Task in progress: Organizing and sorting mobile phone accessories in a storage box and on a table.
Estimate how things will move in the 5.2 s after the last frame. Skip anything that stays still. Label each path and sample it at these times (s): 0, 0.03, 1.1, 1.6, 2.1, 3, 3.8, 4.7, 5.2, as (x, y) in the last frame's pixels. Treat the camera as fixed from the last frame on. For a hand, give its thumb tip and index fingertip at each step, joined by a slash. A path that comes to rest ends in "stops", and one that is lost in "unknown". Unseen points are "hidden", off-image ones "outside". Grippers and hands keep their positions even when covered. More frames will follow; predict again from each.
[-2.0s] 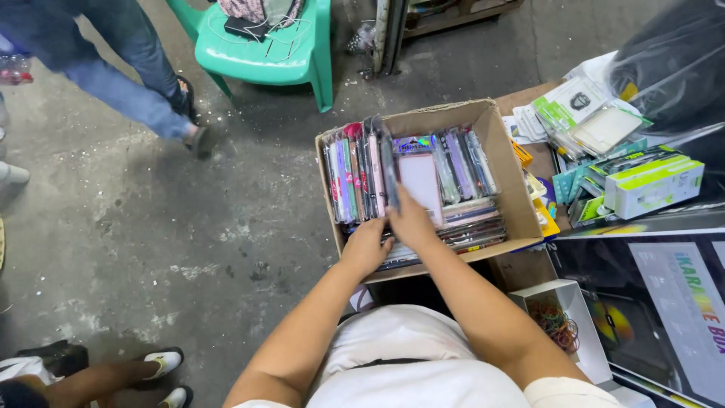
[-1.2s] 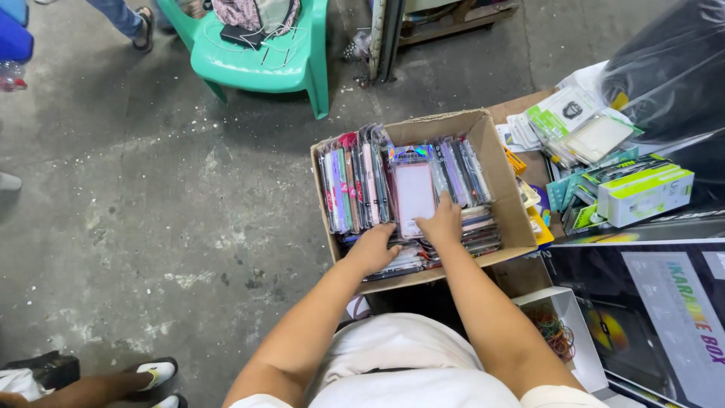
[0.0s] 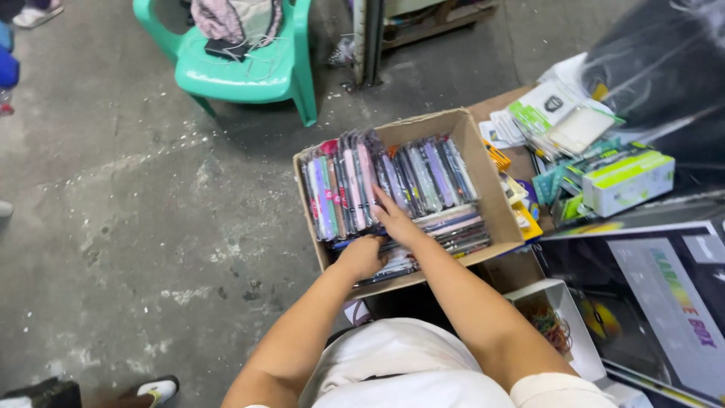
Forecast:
bunch of clear phone cases with green header: (582, 128) (582, 128) (549, 128) (550, 127) (550, 125) (547, 131) (385, 205) (321, 205) (347, 206)
left hand: (385, 261)/(383, 240) (387, 259)/(384, 237) (488, 179)/(489, 167) (486, 174)/(486, 163) (478, 183)/(479, 172) (442, 213)/(434, 191) (374, 220)/(389, 214) (315, 220)/(342, 206) (347, 222)/(350, 209)
right hand: (374, 207)/(374, 183) (374, 207)/(374, 185) (528, 147)/(504, 168) (527, 145)/(514, 154) (529, 141)/(530, 165) (529, 171)/(518, 171) (406, 228)/(404, 205) (386, 214)/(392, 194) (399, 195)/(385, 192)

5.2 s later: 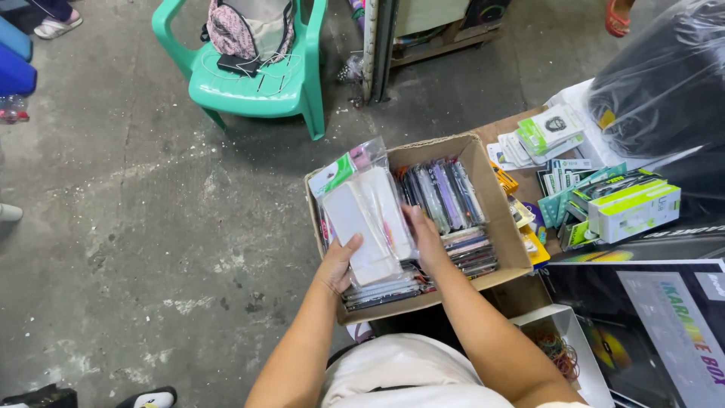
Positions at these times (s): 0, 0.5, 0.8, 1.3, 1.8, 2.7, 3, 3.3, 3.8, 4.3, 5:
bunch of clear phone cases with green header: (362, 221) (342, 224) (348, 227) (357, 225) (351, 222) (349, 226) (350, 225) (360, 221) (345, 224) (341, 228) (381, 220)
clear phone case with red label: (391, 204) (438, 184) (391, 195) stops
clear phone case with pink tab: hidden hidden hidden hidden (439, 187) (391, 190) (390, 187) (393, 198) stops
clear phone case with green header: hidden hidden hidden hidden hidden hidden (373, 213) (385, 214) (448, 168) (401, 194) (397, 196)
left hand: (360, 237)/(362, 223) (338, 236)/(351, 221) (345, 238)/(350, 221) (358, 236)/(358, 221) (357, 234)/(352, 217) (350, 237)/(347, 223) (352, 235)/(351, 220) (361, 233)/(363, 219) (350, 233)/(345, 219) (346, 238)/(340, 224) (383, 230)/(380, 223)
right hand: (412, 211)/(397, 208) (434, 212)/(437, 194) (396, 212)/(397, 194) (402, 205)/(404, 193) (442, 200)/(436, 188) (397, 206)/(398, 205) (397, 201)/(400, 192) (401, 214)/(386, 214) (442, 205)/(444, 192) (407, 209)/(402, 202) (405, 237)/(398, 220)

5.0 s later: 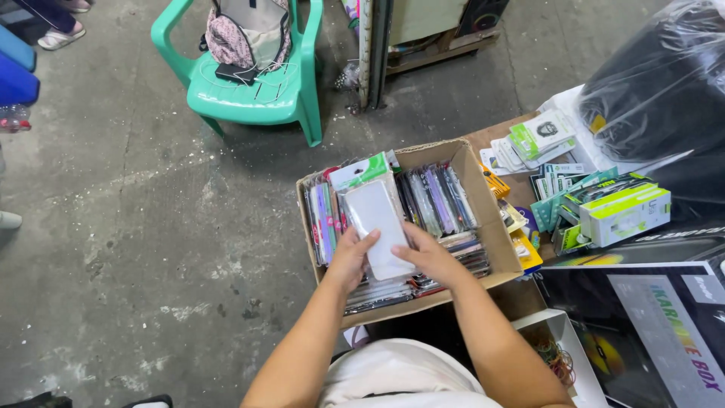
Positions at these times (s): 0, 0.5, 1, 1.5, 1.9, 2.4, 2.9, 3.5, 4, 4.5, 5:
bunch of clear phone cases with green header: (375, 222) (401, 198) (395, 200) (391, 203) (391, 197) (403, 190) stops
white and lime USB charger box: (630, 216) (630, 216) (630, 216) (630, 216) (630, 216) (630, 216) (630, 216) (630, 216) (642, 207) (632, 179) (502, 170)
white and lime USB charger box: (621, 198) (621, 198) (621, 198) (621, 198) (621, 198) (621, 198) (621, 198) (621, 198) (634, 189) (619, 164) (523, 201)
left hand: (378, 232)/(375, 225) (393, 285)/(389, 274) (382, 285)/(380, 251) (399, 283)/(390, 278) (409, 272)/(405, 253) (426, 264)/(416, 251) (493, 233)/(493, 222) (567, 220)/(554, 196) (605, 230)/(600, 185) (603, 198)/(586, 178) (471, 200)/(467, 170)
right hand: (399, 239)/(392, 222) (410, 221)/(408, 201) (393, 211)/(393, 195) (391, 208)/(393, 195) (389, 206)/(399, 191) (415, 215)/(416, 198) (533, 220)/(531, 213) (562, 240)/(542, 232) (571, 240)/(549, 229) (568, 234)/(544, 231) (519, 184)/(503, 171)

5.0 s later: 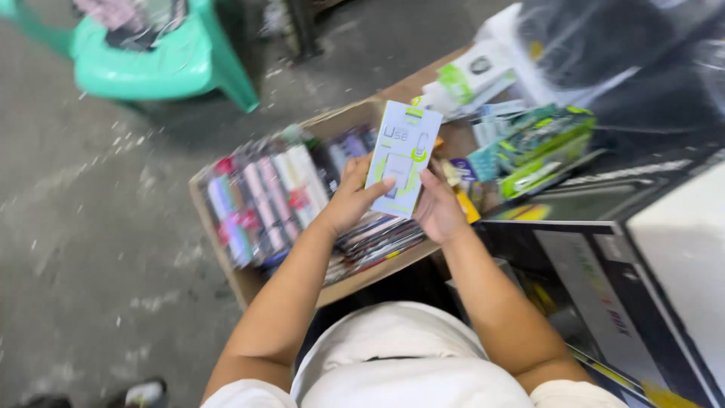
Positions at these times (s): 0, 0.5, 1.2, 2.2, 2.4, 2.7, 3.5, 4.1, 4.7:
white and lime USB charger box: (402, 159) (289, 295) (284, 300) (319, 261) (269, 274) (168, 286) (183, 300) (215, 301) (211, 307)
white and lime USB charger box: (435, 186) (292, 274) (282, 283) (266, 297) (270, 289) (274, 278) (320, 245) (334, 245) (322, 247)
left hand: (391, 185)/(382, 151) (277, 304)/(268, 250) (274, 304)/(268, 275) (292, 314)/(268, 269) (272, 287)/(272, 257) (178, 293)/(177, 276) (177, 303)/(190, 281) (226, 268)/(268, 256) (217, 275)/(261, 263)
right hand: (427, 170)/(415, 150) (317, 289)/(306, 244) (314, 293)/(303, 262) (369, 262)/(359, 237) (327, 270)/(318, 248) (314, 281)/(296, 260) (347, 237)/(339, 224) (361, 236)/(348, 228) (343, 246)/(304, 259)

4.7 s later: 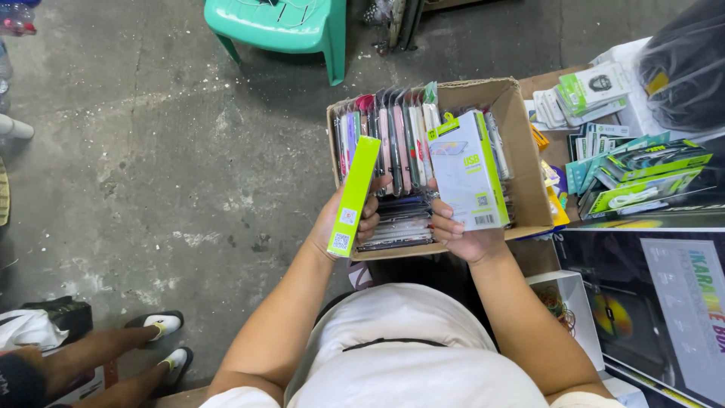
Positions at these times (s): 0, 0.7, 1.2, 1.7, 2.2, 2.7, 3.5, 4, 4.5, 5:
white and lime USB charger box: (353, 196) (355, 202) (339, 201) (331, 208) (334, 204) (342, 212) (422, 205) (386, 217) (395, 213) (405, 209)
white and lime USB charger box: (468, 172) (462, 182) (424, 194) (423, 196) (397, 209) (384, 202) (368, 206) (391, 201) (396, 199) (398, 195)
left hand: (349, 177)/(386, 181) (347, 179)/(386, 184) (331, 180)/(370, 183) (324, 186)/(362, 190) (317, 186)/(352, 186) (328, 214)/(334, 195) (357, 196)/(344, 164) (363, 229)/(369, 201) (362, 224)/(372, 198) (377, 224)/(384, 195)
right hand: (475, 183)/(431, 186) (499, 179)/(422, 189) (433, 211)/(427, 187) (419, 218)/(431, 191) (422, 222)/(410, 199) (402, 208)/(392, 194) (446, 218)/(435, 192) (401, 226)/(401, 207) (403, 225)/(432, 193) (441, 216)/(449, 195)

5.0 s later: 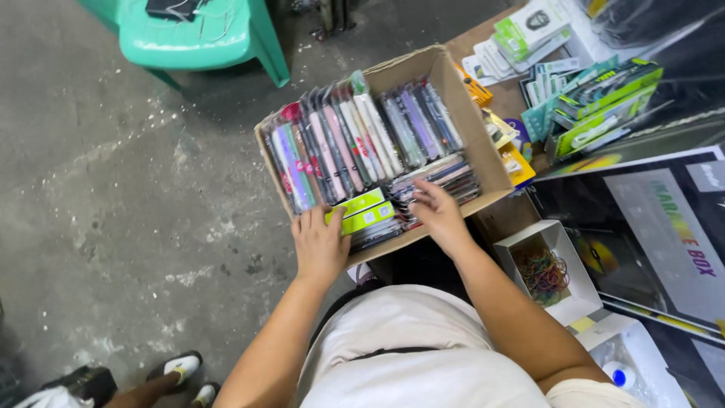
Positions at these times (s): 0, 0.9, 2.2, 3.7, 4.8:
white and lime USB charger box: (365, 219) (341, 206) stops
stack of white and green screen protector packs: (530, 29) (530, 29) (530, 29) (538, 33) outside
left hand: (345, 238)/(342, 209) (560, 130)/(563, 102) (535, 134)/(523, 109) (531, 41)/(509, 41) outside
right hand: (412, 208)/(415, 183) (534, 149)/(529, 154) (530, 151)/(525, 144) (526, 79)/(506, 89) (557, 24)/(565, 10)

